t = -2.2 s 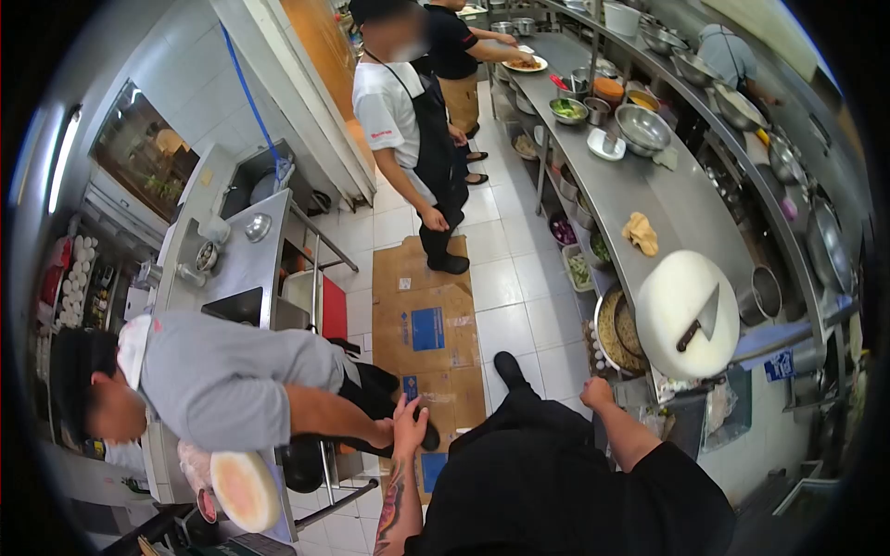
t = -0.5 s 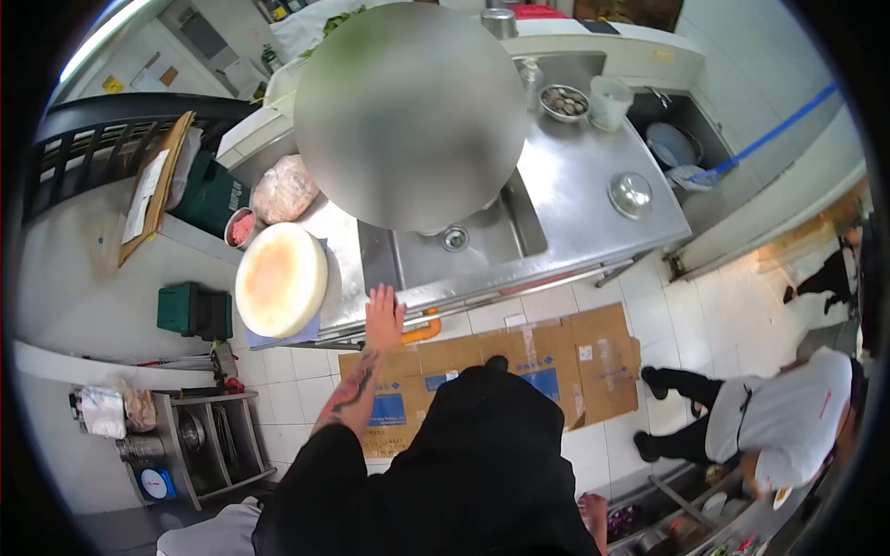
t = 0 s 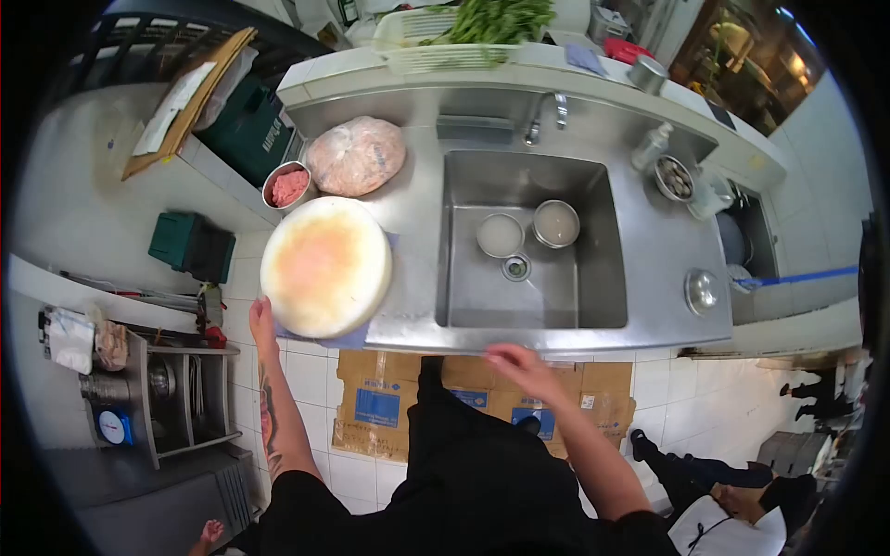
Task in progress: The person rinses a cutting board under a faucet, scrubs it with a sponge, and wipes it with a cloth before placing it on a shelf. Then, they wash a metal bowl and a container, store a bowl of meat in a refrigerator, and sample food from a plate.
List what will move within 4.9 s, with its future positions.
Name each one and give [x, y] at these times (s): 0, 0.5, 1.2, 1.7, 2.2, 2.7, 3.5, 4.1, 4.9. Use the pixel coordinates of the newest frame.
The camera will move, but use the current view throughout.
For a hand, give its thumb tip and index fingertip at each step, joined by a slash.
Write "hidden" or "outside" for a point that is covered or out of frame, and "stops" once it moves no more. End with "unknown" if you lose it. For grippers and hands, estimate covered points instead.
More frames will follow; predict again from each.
round white stained cutting board: [325, 267] [323, 266] [330, 250] [445, 200] [472, 179] [470, 175] [461, 182] [467, 176] [468, 166]
curved chrome faucet: [549, 108] [549, 108] [549, 108] [549, 108] [549, 108] [549, 108] [527, 98] [522, 107] [522, 107]
left hand: [267, 297]/[261, 294] [274, 289]/[266, 283] [269, 271]/[268, 261] [386, 209]/[375, 204] [421, 182]/[404, 182] [414, 174]/[401, 168] [406, 175]/[397, 169] [430, 176]/[420, 156] [458, 161]/[451, 139]
right hand: [495, 357]/[492, 349] [368, 254]/[377, 264] [374, 250]/[386, 250] [504, 209]/[501, 201] [527, 172]/[530, 170] [532, 155]/[530, 145] [521, 101]/[522, 112] [470, 162]/[487, 141] [485, 194]/[485, 169]

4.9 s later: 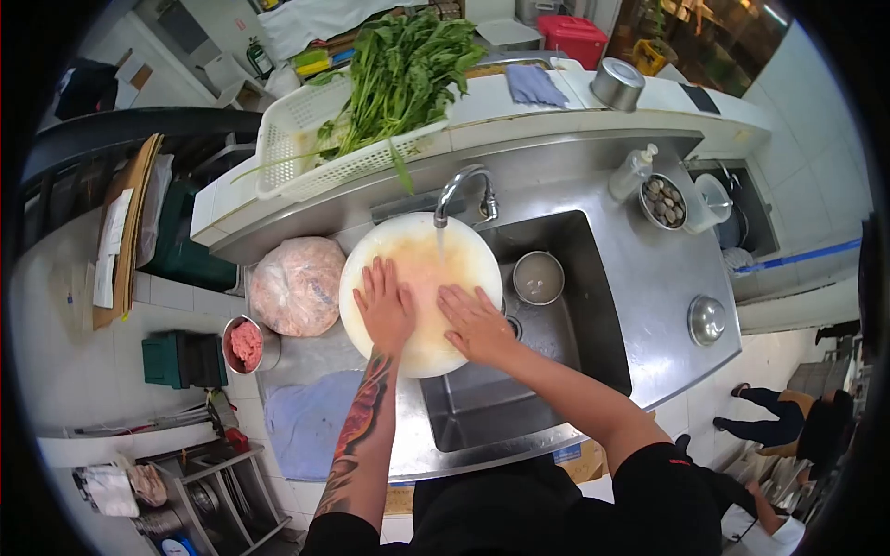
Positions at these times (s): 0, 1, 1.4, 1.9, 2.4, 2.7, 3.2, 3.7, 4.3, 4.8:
round white stained cutting board: [421, 293] [407, 300] stops
blue cloth: [311, 424] [311, 424] [311, 424] [321, 430] [327, 431] [345, 403] [455, 298] [453, 292] stops
left hand: [408, 286]/[392, 259] [384, 288]/[364, 267] [400, 329]/[386, 302] [313, 432]/[297, 426] [296, 418]/[292, 406] [341, 411]/[335, 383] [434, 226]/[432, 211] [415, 226]/[420, 225] [409, 222]/[413, 224] [428, 244]/[426, 244]
right hand: [449, 325]/[442, 293] [421, 313]/[407, 284] [396, 284]/[383, 261] [410, 335]/[401, 308] [421, 348]/[413, 327] [363, 364]/[353, 356] [440, 235]/[433, 225] [426, 216]/[428, 215] [438, 221]/[434, 227] [455, 196]/[452, 215]

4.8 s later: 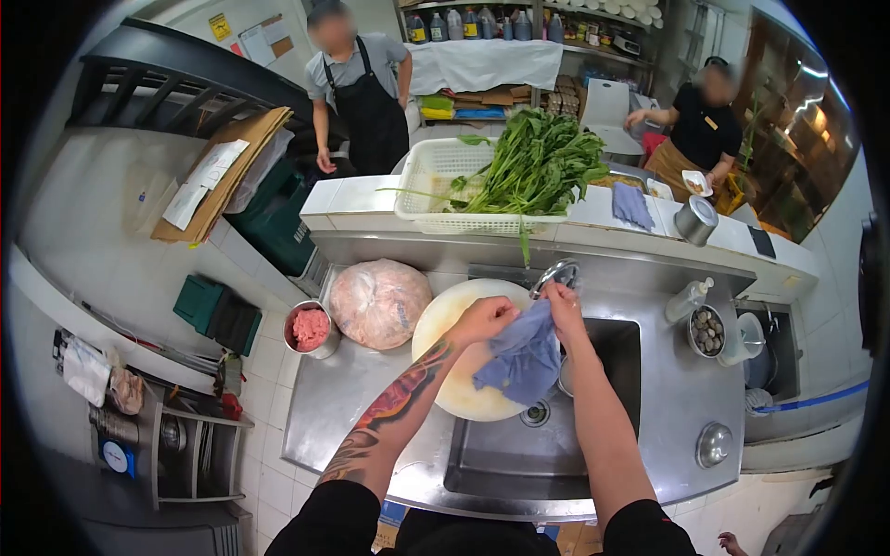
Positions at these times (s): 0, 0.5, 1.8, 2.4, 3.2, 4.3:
blue cloth: [523, 354] [520, 349] [528, 360] [544, 340] [526, 316] [531, 320]
left hand: [515, 309]/[512, 308] [507, 306]/[502, 310] [516, 296]/[520, 285] [551, 326]/[551, 302] [518, 330]/[530, 290] [516, 306]/[530, 282]
right hand: [547, 278]/[539, 293] [534, 287]/[528, 290] [529, 291]/[524, 288] [560, 280]/[552, 270] [539, 280]/[537, 288] [554, 341]/[572, 320]

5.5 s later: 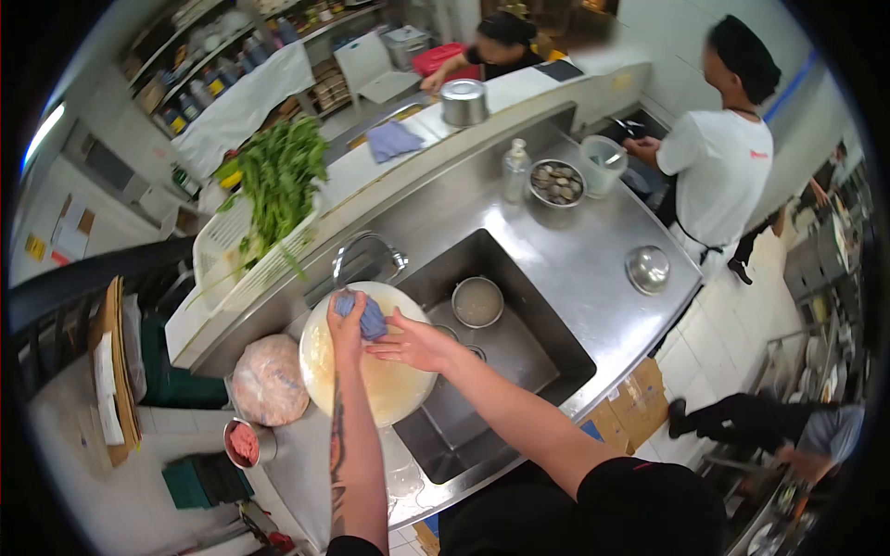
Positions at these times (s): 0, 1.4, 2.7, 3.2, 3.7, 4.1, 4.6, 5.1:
blue cloth: [363, 316] hidden [438, 405] [605, 472] outside outside hidden hidden
left hand: [351, 289]/[351, 289] [400, 320]/[421, 332] [439, 345]/[463, 375] [489, 451]/[491, 428] [402, 424]/[384, 404] [379, 436]/[363, 407] [363, 384]/[336, 369] [373, 343]/[358, 323]
right hand: [392, 311]/[376, 318] [396, 410]/[404, 398] [442, 459]/[438, 447] [605, 479]/[623, 461] outside [643, 493]/[648, 487] [531, 449]/[526, 438] [410, 410]/[404, 381]

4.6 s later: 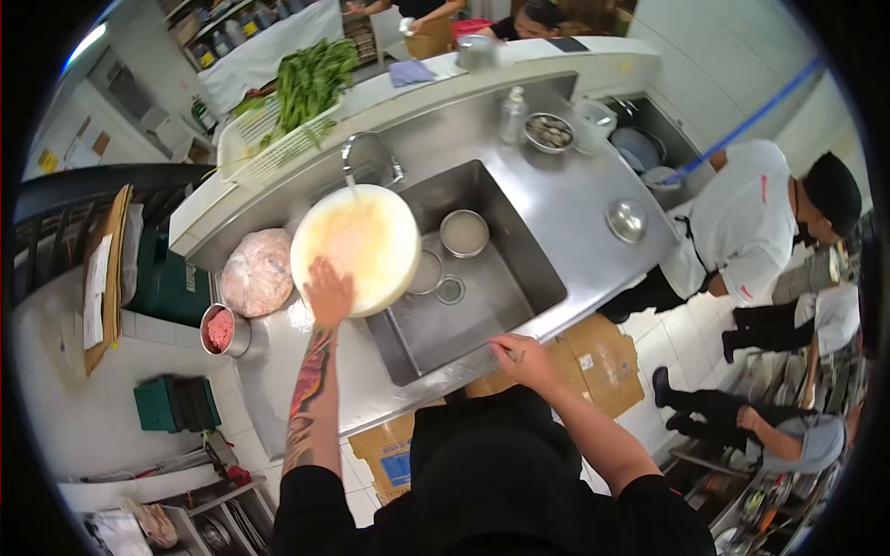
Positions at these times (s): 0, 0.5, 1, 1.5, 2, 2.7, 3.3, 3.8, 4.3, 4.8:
green scouring sponge: hidden hidden hidden [595, 115] [533, 156] [346, 258] [323, 221] [317, 232] [323, 261] [344, 259]
left hand: [347, 273]/[324, 255] [363, 233]/[354, 215] [375, 214]/[356, 205] [379, 220]/[358, 203] [380, 212]/[359, 202] [318, 266]/[316, 248] [316, 265]/[316, 248] [313, 265]/[310, 249] [305, 265]/[303, 247] [307, 267]/[302, 247]
right hand: [497, 346]/[493, 334] [386, 293]/[385, 264] [588, 104]/[589, 105] [597, 102]/[600, 101] [542, 145]/[540, 144] [351, 265]/[341, 248] [333, 224]/[332, 221] [325, 231]/[324, 228] [332, 259]/[328, 255] [350, 258]/[344, 254]

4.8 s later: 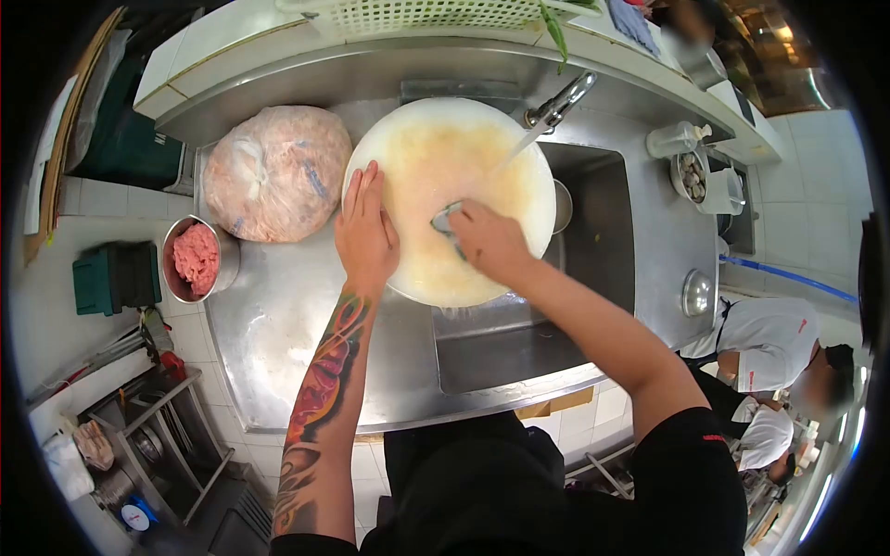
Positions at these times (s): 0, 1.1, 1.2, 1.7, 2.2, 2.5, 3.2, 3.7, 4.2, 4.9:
round white stained cutting board: [449, 202] [452, 199] [454, 201] [455, 199] [456, 199] [456, 199] [456, 199] [458, 205] [462, 201] [490, 204]
green scouring sponge: [448, 222] [426, 134] [406, 156] [389, 191] [411, 221] [427, 138] [409, 120] [451, 168] [511, 245] [762, 205]
left hand: [377, 208]/[381, 172] [370, 205]/[376, 169] [370, 206]/[378, 170] [368, 206]/[377, 171] [365, 204]/[376, 169] [366, 204]/[376, 170] [360, 208]/[366, 167] [365, 208]/[371, 172] [382, 207]/[385, 172] [517, 181]/[486, 149]
right hand: [458, 226]/[452, 216] [438, 141]/[436, 133] [425, 167]/[422, 158] [416, 199]/[407, 189] [434, 225]/[424, 218] [440, 146]/[436, 136] [425, 120]/[422, 113] [465, 182]/[462, 174] [521, 248]/[519, 238] [768, 211]/[770, 206]

